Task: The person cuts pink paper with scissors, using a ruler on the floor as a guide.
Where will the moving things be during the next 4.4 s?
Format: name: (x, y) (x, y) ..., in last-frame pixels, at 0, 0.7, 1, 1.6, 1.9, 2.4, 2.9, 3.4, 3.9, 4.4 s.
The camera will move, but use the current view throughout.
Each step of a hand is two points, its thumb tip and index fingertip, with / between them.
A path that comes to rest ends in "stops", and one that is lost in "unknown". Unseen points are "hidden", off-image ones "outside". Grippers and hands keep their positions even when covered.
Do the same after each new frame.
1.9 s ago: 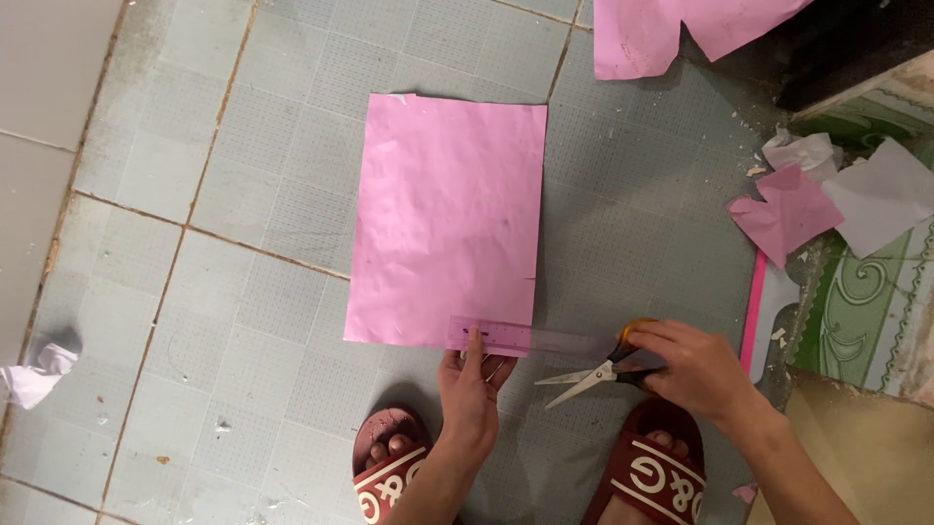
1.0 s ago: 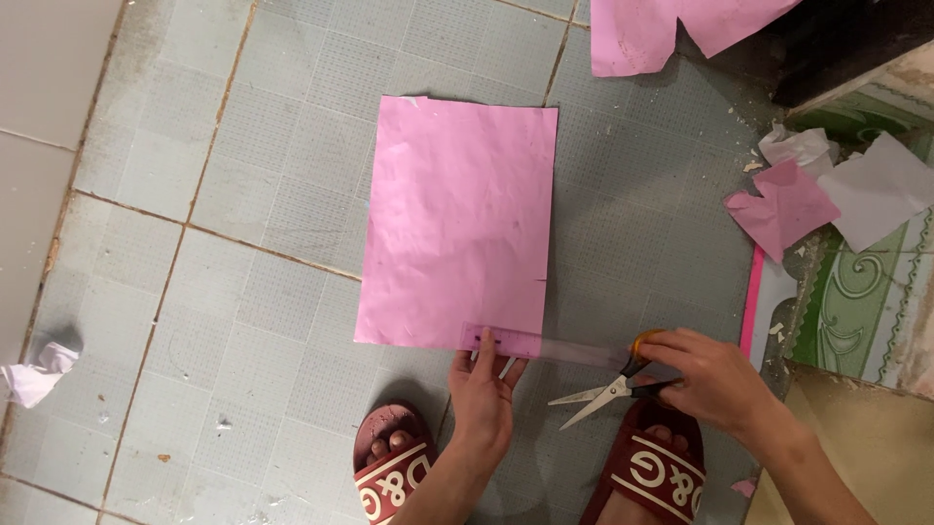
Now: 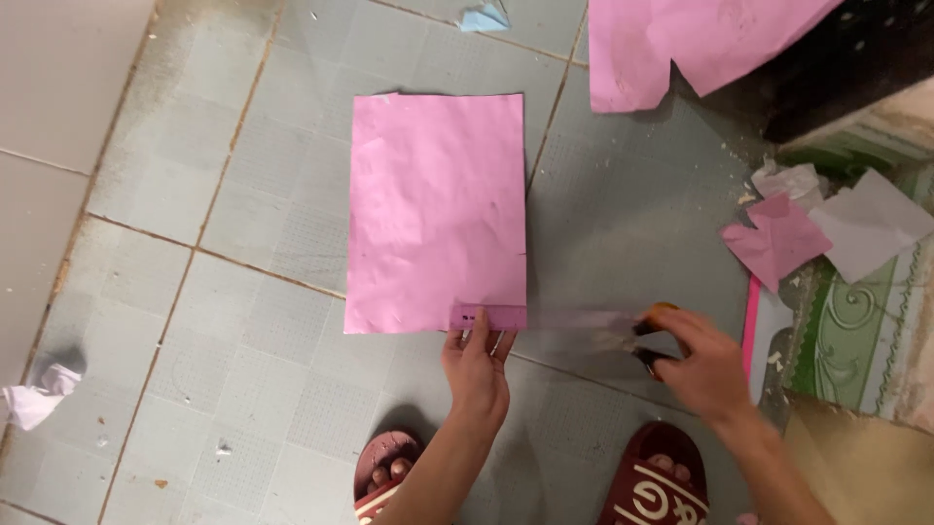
rectangular pink paper sheet: (438, 213) (435, 213) (434, 213) (441, 220) (439, 222) (435, 224) (433, 226) (432, 226) (429, 230) (427, 231)
orange and black scissors: (633, 340) (594, 296) (593, 299) (601, 313) (601, 318) (589, 327) stops
translucent purple ruler: (566, 316) (589, 276) (585, 281) (596, 299) (594, 301) (582, 312) stops
left hand: (481, 311)/(475, 305) (500, 291)/(490, 295) (495, 292)/(486, 295) (492, 317)/(483, 315) (489, 321)/(476, 318) (489, 328)/(469, 321) (484, 328)/(466, 320) (482, 327)/(475, 324) (473, 331)/(471, 328) (458, 334)/(464, 332)
right hand: (654, 357)/(648, 315) (544, 295)/(555, 310) (543, 295)/(552, 308) (551, 306)/(568, 327) (551, 311)/(568, 333) (546, 326)/(548, 331) stops

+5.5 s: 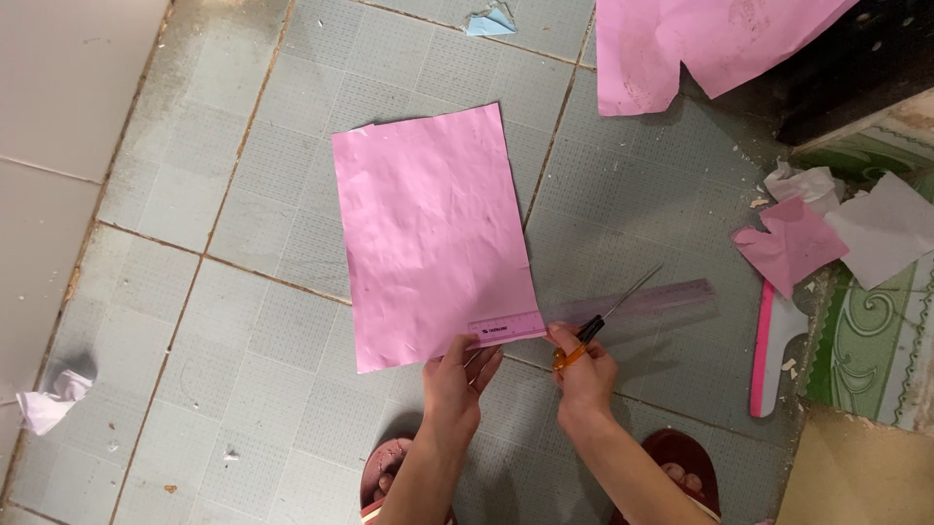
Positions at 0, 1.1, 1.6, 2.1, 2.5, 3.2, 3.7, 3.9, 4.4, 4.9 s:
orange and black scissors: (594, 324) (520, 420) (512, 414) (509, 414) (507, 417) (507, 418) (507, 419) (515, 438) (586, 292) (594, 252)
translucent purple ruler: (588, 312) (584, 302) (586, 301) (589, 300) (591, 298) (592, 297) (594, 297) (594, 296) (591, 278) (587, 273)
left hand: (474, 337)/(481, 336) (474, 332)/(477, 330) (478, 332)/(478, 330) (479, 331)/(482, 328) (482, 331)/(484, 331) (486, 329)/(487, 328) (487, 328)/(488, 328) (486, 328)/(489, 329) (446, 320)/(471, 316) (407, 367)/(399, 358)
right hand: (553, 326)/(560, 333) (501, 432)/(528, 490) (494, 425)/(519, 478) (490, 426)/(517, 479) (487, 427)/(510, 480) (487, 428)/(510, 481) (487, 432)/(510, 484) (493, 452)/(521, 502) (603, 317)/(627, 316) (601, 277)/(616, 270)

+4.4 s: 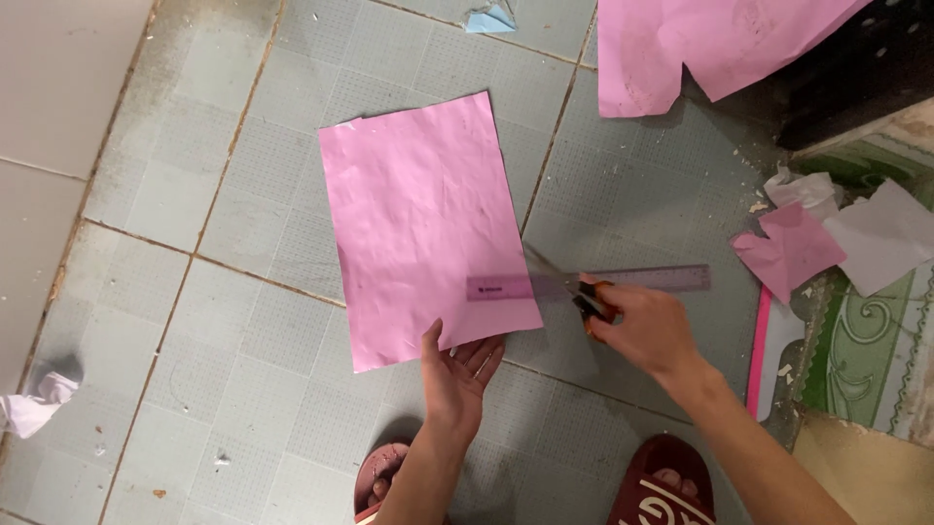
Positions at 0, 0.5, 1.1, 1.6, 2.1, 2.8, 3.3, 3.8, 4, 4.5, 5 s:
rectangular pink paper sheet: (426, 230) (425, 228) (423, 233) (424, 229) (434, 233) (449, 235) stops
orange and black scissors: (582, 296) (591, 255) (646, 244) (515, 436) (510, 416) (509, 406) stops
translucent purple ruler: (588, 283) (584, 277) (627, 271) (656, 238) stops
left hand: (442, 325)/(466, 320) (401, 372)/(393, 362) (384, 345)/(377, 339) (385, 338)/(381, 329) (404, 344)/(393, 331) (412, 344)/(403, 331) (416, 346)/(406, 334) stops
right hand: (600, 322)/(623, 321) (598, 281)/(613, 274) (632, 273)/(645, 245) (509, 451)/(527, 494) (500, 427)/(519, 472) (498, 414)/(515, 459) (497, 412)/(515, 458) (497, 414)/(521, 455) (497, 414)/(519, 455) (495, 414)/(521, 457) (495, 413)/(516, 462)

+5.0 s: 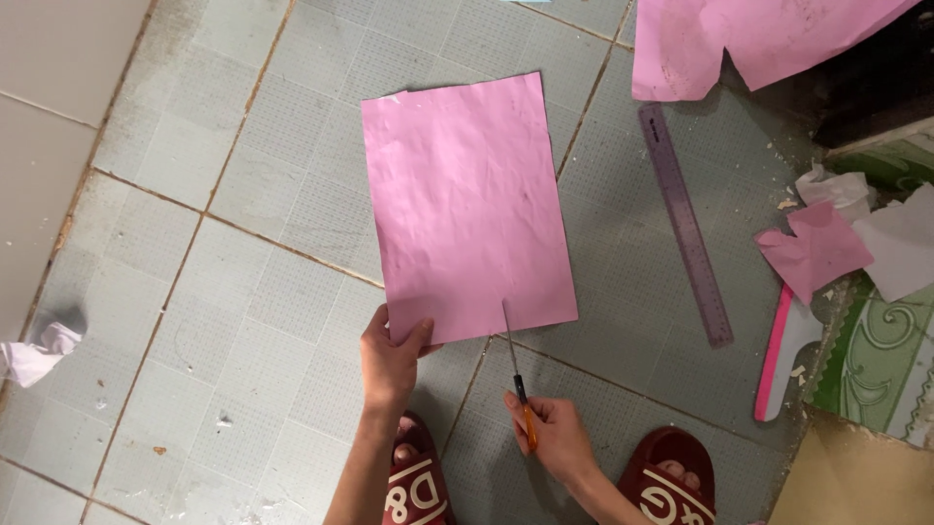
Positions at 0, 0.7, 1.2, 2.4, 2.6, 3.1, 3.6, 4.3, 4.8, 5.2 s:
rectangular pink paper sheet: (467, 209) (467, 208) (469, 213) (473, 215) (469, 215) (474, 220) (475, 225) (477, 226) (477, 227) (480, 234)
left hand: (430, 321)/(419, 311) (430, 321)/(420, 309) (433, 329)/(424, 316) (435, 328)/(425, 316) (431, 330)/(422, 318) (436, 334)/(427, 318) (437, 337)/(429, 326) (436, 339)/(429, 326) (436, 340)/(429, 326) (438, 346)/(432, 333)
right hand: (505, 392)/(524, 441) (509, 390)/(526, 437) (509, 384)/(527, 433) (509, 386)/(530, 431) (508, 386)/(530, 432) (511, 387)/(522, 431) (508, 381)/(528, 423) stops

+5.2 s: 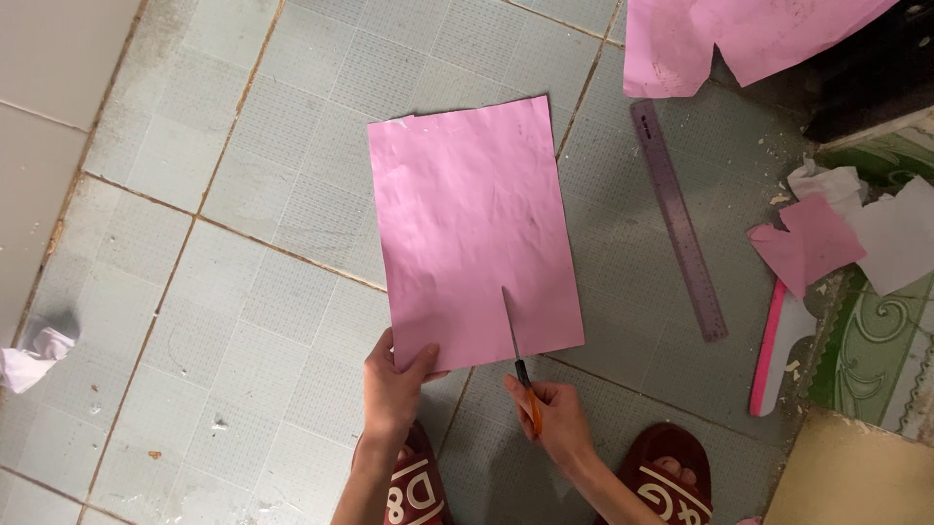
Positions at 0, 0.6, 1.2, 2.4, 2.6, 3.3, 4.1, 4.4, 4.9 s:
rectangular pink paper sheet: (474, 233) (477, 232) (479, 234) (476, 230) (460, 230) (482, 239) (465, 243) (405, 259) (222, 350)
orange and black scissors: (520, 366) (520, 365) (521, 363) (526, 408) (545, 427) (616, 353) (623, 253) (566, 264) (357, 242)
left hand: (434, 347)/(427, 333) (435, 346)/(429, 334) (438, 347)/(429, 331) (428, 340)/(419, 325) (394, 332)/(385, 317) (392, 313)/(351, 301) (397, 326)/(393, 332) (322, 340)/(321, 339) (181, 478)/(204, 473)
right hand: (506, 377)/(527, 423) (505, 377)/(526, 427) (506, 374)/(527, 419) (523, 415)/(527, 468) (542, 435)/(550, 485) (612, 367)/(598, 401) (615, 275)/(624, 276) (542, 293)/(562, 292) (365, 277)/(376, 261)

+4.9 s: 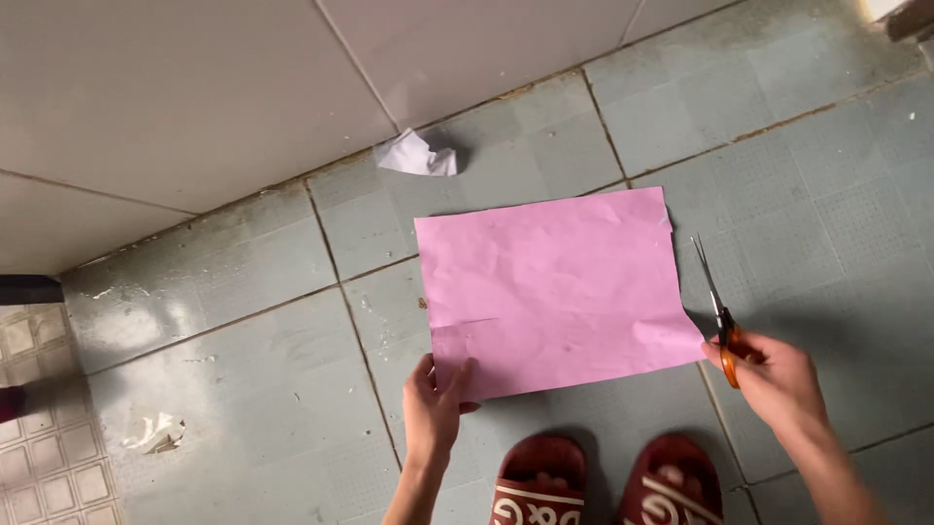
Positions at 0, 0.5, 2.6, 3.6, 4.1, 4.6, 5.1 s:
rectangular pink paper sheet: (552, 292) (549, 262) (686, 262) (713, 225) hidden (847, 496) outside
orange and black scissors: (724, 321) (725, 273) hidden outside outside outside outside
left hand: (471, 363)/(467, 365) (465, 336)/(461, 342) (544, 305)/(524, 294) (656, 243)/(617, 267) unknown
right hand: (707, 352)/(712, 343) (701, 295)/(707, 291) (928, 388)/outside outside outside outside outside

